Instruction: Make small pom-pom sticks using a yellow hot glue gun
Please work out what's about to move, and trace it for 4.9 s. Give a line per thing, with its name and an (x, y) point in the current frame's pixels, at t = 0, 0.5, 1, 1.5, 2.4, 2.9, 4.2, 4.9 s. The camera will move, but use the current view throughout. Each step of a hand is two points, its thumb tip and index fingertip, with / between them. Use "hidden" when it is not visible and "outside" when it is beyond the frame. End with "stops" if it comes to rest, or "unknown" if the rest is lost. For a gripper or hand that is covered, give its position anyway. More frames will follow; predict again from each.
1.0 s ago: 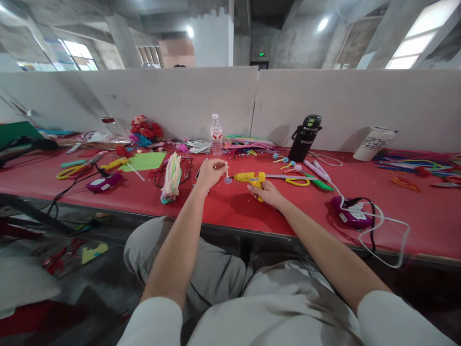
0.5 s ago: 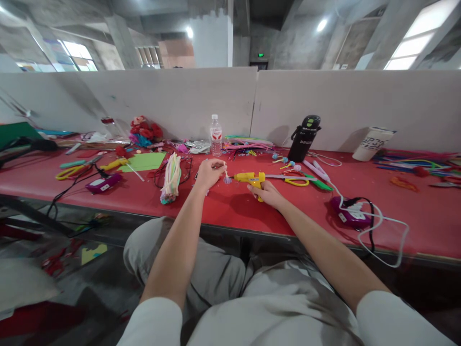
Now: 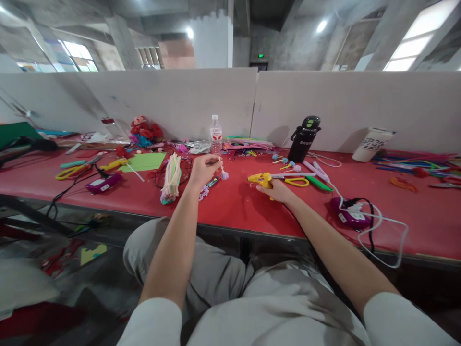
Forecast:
purple pom-pom stick: (224, 174) (217, 172) (209, 169) (210, 171) (230, 188) (236, 189) (232, 180) (231, 180)
small purple pipe-cleaner piece: hidden hidden hidden (211, 189) (236, 177) (239, 175) (238, 178) (235, 180)
left hand: (224, 163)/(222, 161) (218, 161)/(217, 159) (209, 160)/(210, 157) (210, 160)/(210, 158) (235, 177)/(234, 177) (241, 176)/(240, 178) (233, 167)/(231, 169) (231, 166)/(229, 169)
right hand: (256, 188)/(258, 186) (240, 211)/(238, 210) (204, 194)/(206, 193) (213, 189)/(209, 188) (239, 176)/(238, 178) (242, 172)/(241, 176) (238, 180)/(238, 182) (238, 182)/(234, 184)

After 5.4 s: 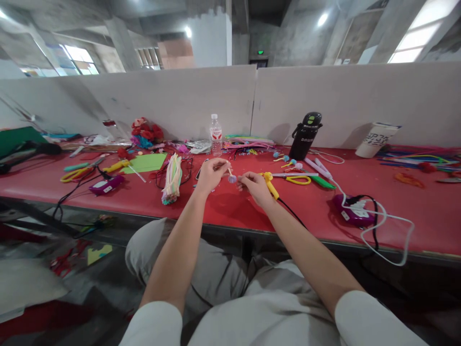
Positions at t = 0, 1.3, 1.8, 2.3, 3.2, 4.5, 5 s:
yellow hot glue gun: (267, 178) (267, 178) (267, 178) (267, 178) (253, 178) (257, 178) (266, 177)
purple pom-pom stick: (232, 177) (232, 180) (231, 178) (226, 177) (228, 178) (225, 175) (221, 172)
left hand: (232, 164)/(230, 165) (233, 166)/(231, 168) (232, 165)/(230, 167) (228, 164)/(226, 165) (228, 166)/(227, 167) (223, 161)/(223, 164) (219, 158)/(218, 159)
right hand: (239, 177)/(241, 181) (238, 180)/(238, 184) (238, 180)/(237, 182) (267, 189)/(279, 192) (254, 190)/(254, 192) (255, 188)/(254, 187) (265, 191)/(271, 185)

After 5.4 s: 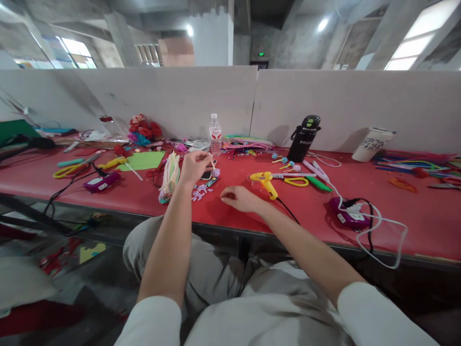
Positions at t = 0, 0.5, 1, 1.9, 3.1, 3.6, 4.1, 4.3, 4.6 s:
purple pom-pom stick: (216, 170) (215, 168) (218, 171) (240, 188) (236, 181) stops
left hand: (213, 156)/(213, 157) (213, 154)/(212, 155) (217, 158)/(216, 158) (245, 177)/(243, 179) (239, 168)/(237, 171) stops
right hand: (223, 200)/(221, 200) (196, 193)/(196, 194) (207, 191)/(203, 192) (248, 179)/(248, 181) (248, 181)/(248, 182) (246, 183)/(243, 183) (244, 184)/(240, 186) (246, 185)/(239, 185) (248, 179)/(248, 183)

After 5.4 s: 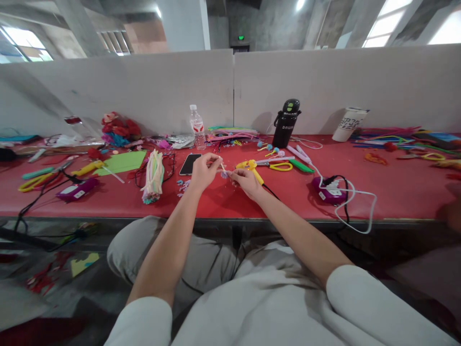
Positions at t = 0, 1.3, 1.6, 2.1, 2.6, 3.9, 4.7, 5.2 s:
yellow hot glue gun: (251, 165) (251, 165) (251, 165) (251, 165) (244, 168) (239, 170) (243, 167) (249, 168)
purple pom-pom stick: (223, 173) (224, 176) (225, 175) (218, 174) (216, 174) (215, 173) (212, 170) (202, 170)
left hand: (222, 160)/(221, 161) (227, 162)/(226, 163) (228, 163)/(227, 164) (220, 160)/(219, 163) (216, 161)/(214, 162) (214, 160)/(213, 163) (208, 157)/(208, 160) (201, 157)/(200, 160)
right hand: (228, 172)/(232, 179) (227, 176)/(232, 178) (227, 176)/(233, 179) (244, 170)/(246, 180) (238, 177)/(245, 174) (234, 178)/(240, 183) (238, 174)/(238, 176) (253, 180)/(263, 178)

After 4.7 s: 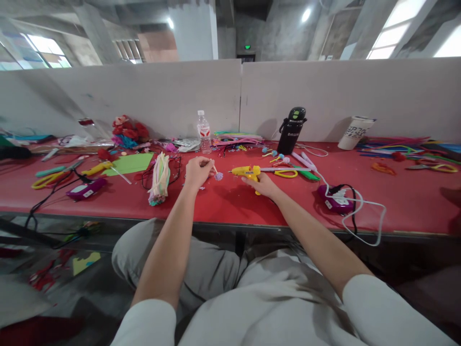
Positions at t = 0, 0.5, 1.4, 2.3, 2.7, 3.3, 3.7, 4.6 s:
purple pom-pom stick: (218, 174) (209, 174) (199, 168) (199, 170) (219, 181) (226, 187) (225, 188) (222, 180)
small purple pipe-cleaner piece: hidden hidden hidden (209, 182) (227, 172) (227, 172) (229, 173) (226, 177)
left hand: (215, 161)/(214, 164) (208, 161)/(206, 164) (196, 154)/(197, 155) (198, 157)/(198, 159) (221, 167)/(221, 170) (229, 173)/(229, 176) (229, 175)/(229, 177) (223, 166)/(221, 170)
right hand: (244, 179)/(243, 180) (259, 185)/(269, 184) (201, 188)/(197, 188) (210, 182)/(208, 181) (229, 171)/(229, 173) (229, 170)/(228, 173) (231, 172)/(229, 176) (229, 178)/(226, 180)

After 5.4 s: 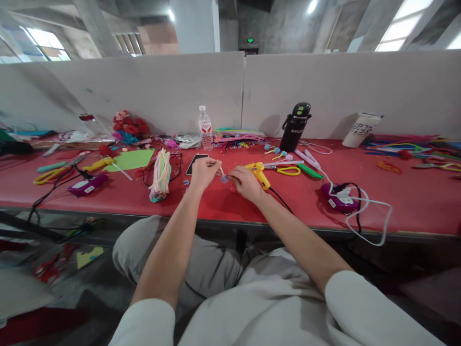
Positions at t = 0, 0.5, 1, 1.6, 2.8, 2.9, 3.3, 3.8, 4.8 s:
yellow hot glue gun: (258, 169) (258, 169) (258, 169) (258, 169) (251, 169) (247, 168) (245, 170) stops
right hand: (230, 177)/(225, 179) (232, 172)/(233, 174) (229, 173)/(235, 177) (229, 173)/(237, 176) (246, 177)/(252, 177) (243, 176)/(246, 176) (241, 181)/(242, 183) (239, 182)/(243, 188) (239, 182)/(245, 188)

